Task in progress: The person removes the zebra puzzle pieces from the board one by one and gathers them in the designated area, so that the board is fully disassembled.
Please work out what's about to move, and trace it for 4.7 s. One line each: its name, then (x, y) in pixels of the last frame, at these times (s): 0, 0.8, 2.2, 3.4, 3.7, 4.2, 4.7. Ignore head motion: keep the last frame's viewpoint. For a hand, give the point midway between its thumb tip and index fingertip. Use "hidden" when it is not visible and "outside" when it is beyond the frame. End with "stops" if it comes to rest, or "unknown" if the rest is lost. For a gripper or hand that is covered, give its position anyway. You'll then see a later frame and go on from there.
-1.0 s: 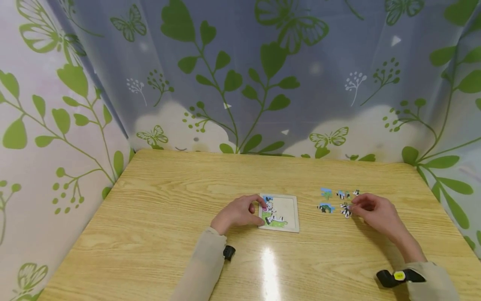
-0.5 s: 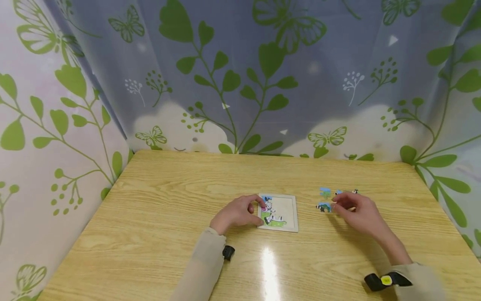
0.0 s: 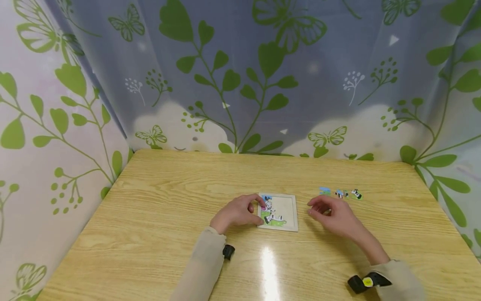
puzzle piece with zebra legs on grass: (277, 222) (277, 222) (277, 221) (277, 220) (276, 220) (283, 218) (305, 211)
right hand: (305, 207) (283, 214) (279, 217) (279, 217) (280, 217) (286, 214) (307, 207)

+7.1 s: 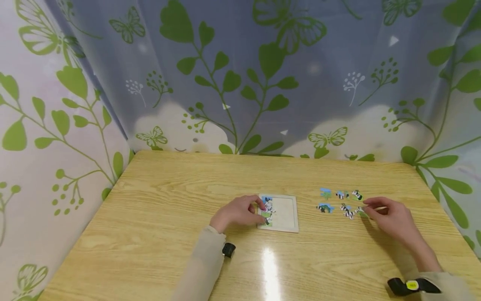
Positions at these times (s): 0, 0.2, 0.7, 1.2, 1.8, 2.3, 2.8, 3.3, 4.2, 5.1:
blue puzzle piece with zebra head: (268, 201) (268, 201) (268, 201) (268, 201) (268, 201) (267, 201) (267, 201) (267, 200) (282, 200) (320, 209)
left hand: (263, 212) (262, 204) (265, 200) (265, 200) (265, 200) (265, 200) (265, 200) (265, 199) (265, 200) (262, 208)
right hand: (357, 203) (344, 201) (308, 199) (281, 200) (273, 203) (272, 203) (271, 202) (270, 201) (285, 200) (319, 210)

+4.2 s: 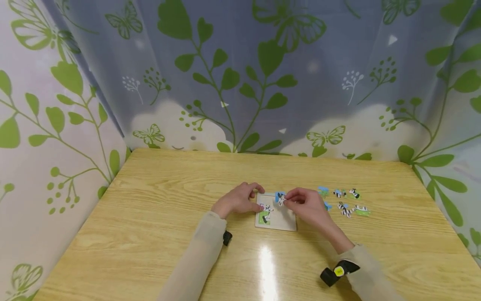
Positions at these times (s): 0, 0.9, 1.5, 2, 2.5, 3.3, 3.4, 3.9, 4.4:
blue puzzle piece with zebra head: (280, 198) (318, 208) (325, 219) stops
right hand: (283, 199) (317, 208) (325, 219) (325, 221) (323, 213) (285, 203) (281, 203) (271, 203) (268, 205)

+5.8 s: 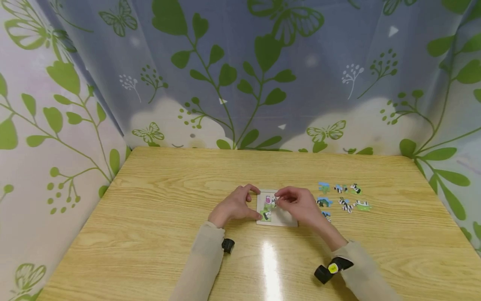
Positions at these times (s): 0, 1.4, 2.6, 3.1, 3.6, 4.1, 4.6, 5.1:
puzzle piece with pink zebra muzzle: (271, 201) (338, 216) (348, 221) stops
right hand: (274, 197) (337, 209) (341, 210) (314, 203) (290, 203) (273, 208) (268, 211) (269, 212)

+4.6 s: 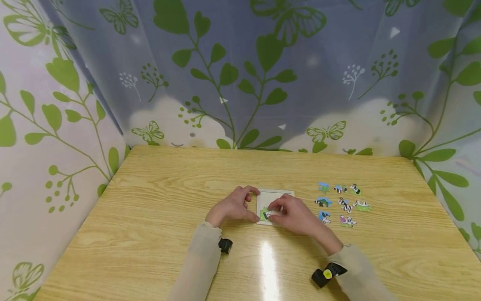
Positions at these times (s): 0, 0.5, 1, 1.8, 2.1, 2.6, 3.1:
green corner puzzle piece with hoof: (265, 214) (265, 214) (266, 214) (284, 208) (295, 208) (319, 207) (344, 215)
right hand: (268, 211) (269, 212) (270, 210) (287, 205) (297, 204) (319, 204) (340, 208)

